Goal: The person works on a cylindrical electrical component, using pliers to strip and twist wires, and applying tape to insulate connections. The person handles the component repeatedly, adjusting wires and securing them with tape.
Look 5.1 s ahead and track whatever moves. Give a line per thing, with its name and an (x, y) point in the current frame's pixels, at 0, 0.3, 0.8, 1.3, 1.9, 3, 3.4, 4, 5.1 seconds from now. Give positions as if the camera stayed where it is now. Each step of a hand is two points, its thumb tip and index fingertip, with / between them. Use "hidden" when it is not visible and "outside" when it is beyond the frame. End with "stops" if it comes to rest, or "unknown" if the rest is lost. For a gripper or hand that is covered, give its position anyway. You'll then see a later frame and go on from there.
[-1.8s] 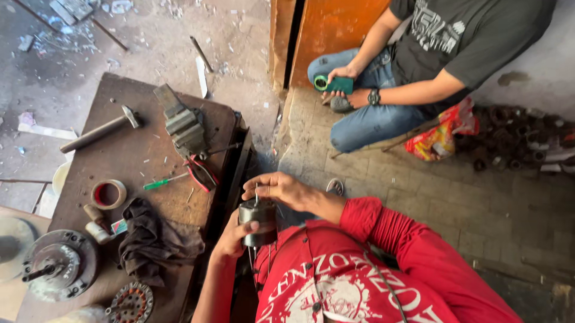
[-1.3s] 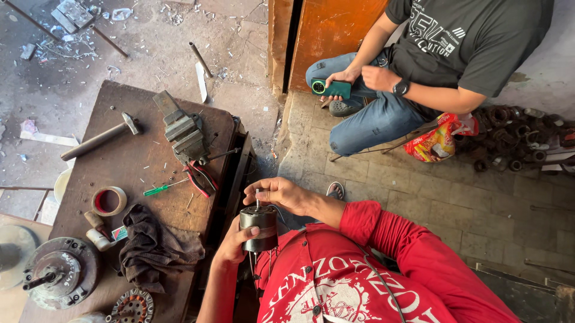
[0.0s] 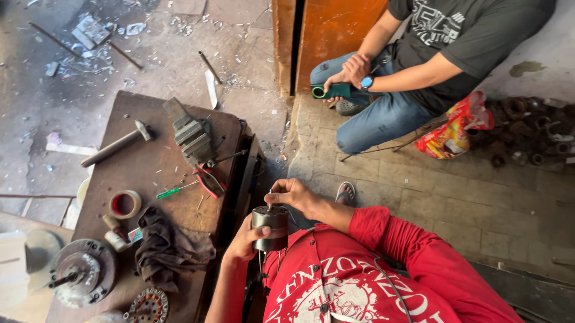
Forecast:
black cylindrical electric motor: (270, 228) (271, 229) (271, 228) (272, 228) (277, 247) (226, 279) (226, 322) (220, 262) (211, 231)
red-handled pliers: (208, 179) (208, 179) (208, 179) (208, 179) (208, 179) (208, 179) (205, 168) (227, 229) (229, 253)
left hand: (267, 228)/(276, 213) (268, 230)/(276, 213) (268, 230)/(276, 213) (273, 233)/(275, 212) (277, 269)/(280, 224) (216, 319)/(202, 269) outside/(213, 306) (192, 281)/(217, 246) (188, 255)/(203, 226)
right hand: (265, 197)/(267, 195) (267, 199)/(265, 198) (271, 195)/(267, 194) (273, 194)/(270, 188) (294, 243)/(294, 241) (249, 258)/(263, 258) (220, 194)/(213, 165) (244, 221)/(217, 211) (256, 242)/(231, 230)

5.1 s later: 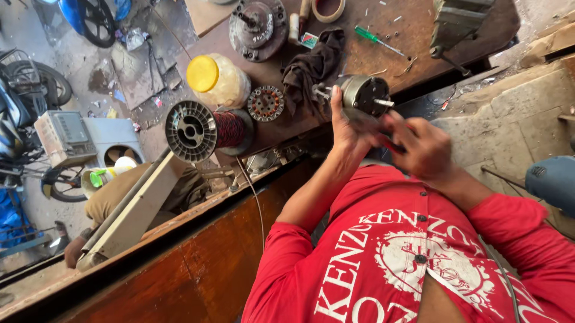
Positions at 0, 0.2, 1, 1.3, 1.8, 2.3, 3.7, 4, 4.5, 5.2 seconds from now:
black cylindrical electric motor: (365, 97) (355, 111) (305, 165) (317, 151) (408, 73) (461, 97) (446, 104) (441, 101) (441, 104) (450, 112)
red-handled pliers: (382, 135) (389, 139) (417, 35) (424, 42) stops
left hand: (332, 93)/(363, 86) (323, 100)/(352, 91) (276, 165)/(320, 140) (288, 153)/(315, 122) (389, 66)/(394, 61) (437, 113)/(491, 64) (422, 104)/(458, 82) (425, 103)/(461, 83) (421, 101)/(458, 86) (428, 111)/(465, 93)
right hand: (391, 148)/(400, 119) (394, 148)/(401, 118) (402, 61)/(432, 32) (411, 61)/(419, 53) (430, 119)/(445, 104) (488, 134)/(477, 132) (475, 146)/(483, 138) (463, 137)/(459, 138) (458, 145)/(473, 149) (474, 148)/(465, 150)

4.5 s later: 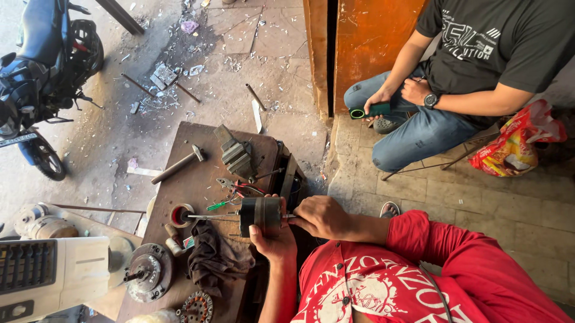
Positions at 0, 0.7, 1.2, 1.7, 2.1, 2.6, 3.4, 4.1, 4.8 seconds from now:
black cylindrical electric motor: (261, 217) (272, 213) (280, 214) (283, 214) (286, 214) (290, 213) (297, 211) (316, 235) (303, 269)
left hand: (250, 227)/(262, 199) (260, 226)/(269, 198) (271, 228)/(276, 204) (277, 229)/(275, 205) (277, 232)/(279, 205) (288, 236)/(283, 202) (309, 231)/(282, 205) (332, 256)/(308, 210) (285, 283)/(309, 242)
right hand: (291, 223)/(300, 216) (302, 214)/(305, 217) (310, 224)/(312, 218) (310, 224)/(316, 213) (317, 215)/(320, 225) (317, 208)/(327, 223) (326, 191)/(323, 201) (282, 212)/(282, 224) (301, 208)/(301, 208)

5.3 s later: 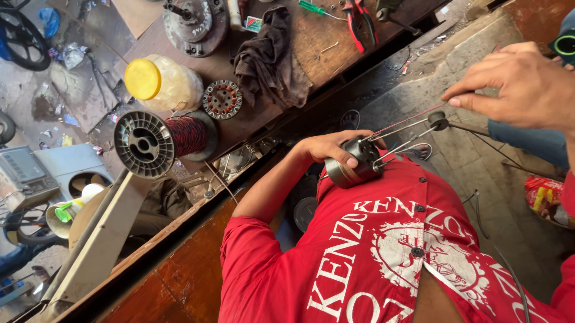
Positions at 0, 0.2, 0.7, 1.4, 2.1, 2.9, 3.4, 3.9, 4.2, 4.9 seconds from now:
black cylindrical electric motor: (353, 161) (353, 161) (342, 168) (295, 201) (292, 144) (298, 146) (334, 140) (340, 137) (344, 132) (368, 86)
red-handled pliers: (358, 20) (358, 20) (358, 20) (358, 20) outside (369, 5) (407, 119) (412, 122) (414, 119) (446, 122)
left hand: (352, 167)/(383, 148) (353, 168)/(380, 148) (343, 180)/(371, 155) (267, 206)/(322, 178) (267, 158)/(292, 113) (281, 157)/(301, 113) (310, 153)/(357, 115) (318, 150)/(367, 116) (336, 147)/(361, 105) (382, 107)/(349, 56)
right hand: (459, 104)/(451, 95) (464, 117)/(457, 109) (484, 107)/(479, 101) (381, 7)/(379, 5) (368, 29)/outside (371, 29)/(375, 20) (419, 130)/(412, 122) (424, 133)/(421, 132) (436, 131)/(427, 128) (448, 146)/(445, 132)

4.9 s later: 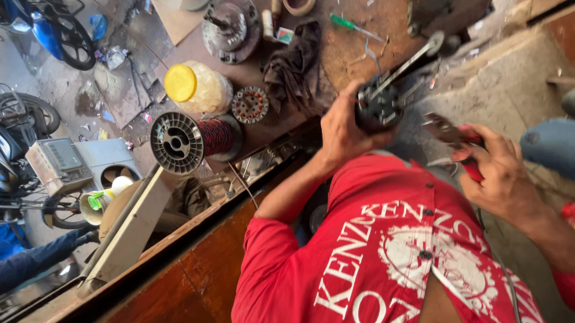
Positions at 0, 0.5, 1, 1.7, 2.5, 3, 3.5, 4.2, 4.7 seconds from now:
black cylindrical electric motor: (378, 106) (396, 102) (399, 108) (399, 99) (394, 117) (391, 116) (398, 109) (420, 186) (410, 206)
red-handled pliers: (458, 142) (442, 136) (442, 132) (443, 138) (462, 132) (461, 134) (462, 127) (527, 142) (501, 154)
left hand: (392, 126)/(360, 77) (409, 128)/(382, 71) (401, 137)/(390, 75) (406, 121)/(385, 68) (395, 148)/(400, 84) (396, 147)/(396, 81) (402, 133)/(392, 78) (388, 211)/(447, 157) (375, 232)/(434, 196)
right hand: (460, 166)/(457, 152) (457, 157)/(453, 132) (457, 147)/(449, 136) (456, 155)/(451, 140) (483, 138)/(475, 124) (482, 147)/(475, 132) (477, 147)/(473, 135) (528, 135)/(536, 105) (507, 149)/(493, 124)

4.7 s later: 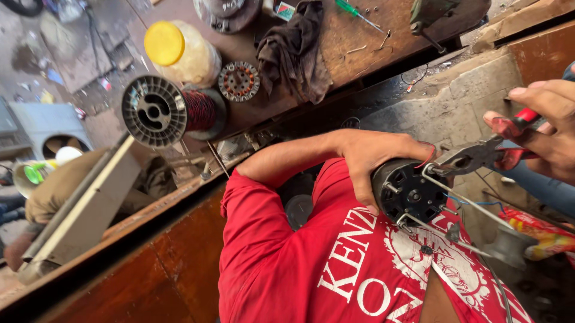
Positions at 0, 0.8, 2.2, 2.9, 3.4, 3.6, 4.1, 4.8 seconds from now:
black cylindrical electric motor: (410, 191) (412, 181) (317, 148) (373, 82) (428, 80) (444, 73) (425, 106) (416, 109)
red-handled pliers: (492, 151) (501, 153) (368, 59) hidden hidden hidden hidden (320, 64)
left hand: (371, 215)/(435, 183) (374, 207)/(425, 178) (327, 150)/(349, 105) (366, 99)/(365, 54) (412, 93)/(448, 49) (405, 89)/(435, 42) (421, 137)/(419, 70) (399, 124)/(407, 90)
right hand: (497, 147)/(492, 121) (517, 159)/(508, 132) (371, 86)/(374, 74) (404, 116)/(411, 105) (473, 98)/(453, 96) (469, 134)/(495, 119) (435, 140)/(436, 140) (439, 138)/(455, 129)

